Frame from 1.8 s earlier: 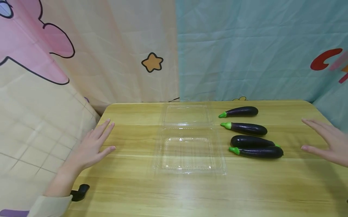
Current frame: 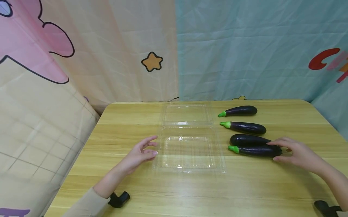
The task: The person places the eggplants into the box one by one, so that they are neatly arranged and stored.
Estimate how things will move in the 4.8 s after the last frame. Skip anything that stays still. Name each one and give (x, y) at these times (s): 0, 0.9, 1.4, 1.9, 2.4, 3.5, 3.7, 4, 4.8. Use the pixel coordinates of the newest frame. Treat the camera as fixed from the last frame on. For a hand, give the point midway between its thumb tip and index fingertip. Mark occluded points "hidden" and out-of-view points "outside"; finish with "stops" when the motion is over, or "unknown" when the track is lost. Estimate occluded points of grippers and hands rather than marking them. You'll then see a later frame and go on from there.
purple eggplant with green stem: (257, 151) (254, 151) (254, 149) (252, 145) (248, 141) (216, 136) (209, 136) (200, 135) (188, 138)
right hand: (271, 153) (269, 155) (269, 152) (267, 149) (264, 145) (229, 136) (223, 135) (213, 135) (198, 137)

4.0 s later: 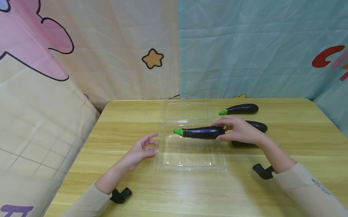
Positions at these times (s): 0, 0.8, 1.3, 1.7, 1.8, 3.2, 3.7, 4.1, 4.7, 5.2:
purple eggplant with green stem: (201, 133) (189, 136) stops
right hand: (214, 133) (199, 135) (197, 137) (197, 138) (197, 138) (201, 135) (213, 135) (225, 137) (246, 138) (257, 138)

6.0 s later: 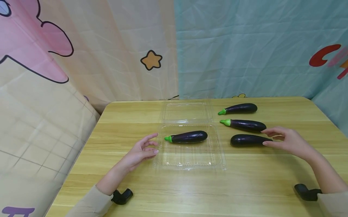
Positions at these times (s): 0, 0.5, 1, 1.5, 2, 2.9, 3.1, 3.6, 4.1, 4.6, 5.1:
purple eggplant with green stem: (253, 140) (253, 140) (253, 140) (253, 140) (253, 141) (252, 140) (251, 140) (250, 137) (248, 135) (245, 132) (240, 131)
right hand: (264, 138) (264, 139) (263, 139) (262, 140) (262, 141) (262, 141) (261, 140) (259, 138) (258, 136) (256, 133) (250, 133)

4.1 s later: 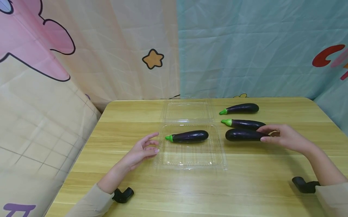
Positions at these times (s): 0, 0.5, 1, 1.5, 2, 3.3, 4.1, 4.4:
purple eggplant with green stem: (250, 135) (247, 132) (241, 132) (233, 132) (220, 132) (190, 139) (189, 143) (189, 145)
right hand: (259, 136) (258, 134) (252, 133) (243, 132) (229, 133) (197, 138) (193, 143) (194, 144)

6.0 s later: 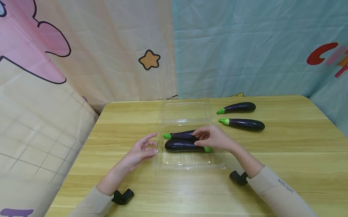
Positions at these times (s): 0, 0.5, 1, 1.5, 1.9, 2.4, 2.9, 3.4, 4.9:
right hand: (193, 141) (206, 133) (223, 132) (242, 132) (253, 130) (260, 125) (261, 121) (258, 121) (254, 124)

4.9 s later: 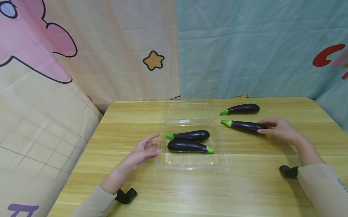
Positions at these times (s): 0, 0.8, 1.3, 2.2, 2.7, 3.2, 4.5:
purple eggplant with light green stem: (246, 127) (245, 125) (244, 126) (241, 126) (239, 129) (233, 133) (210, 143)
right hand: (258, 126) (258, 126) (258, 126) (256, 127) (254, 129) (248, 132) (223, 141)

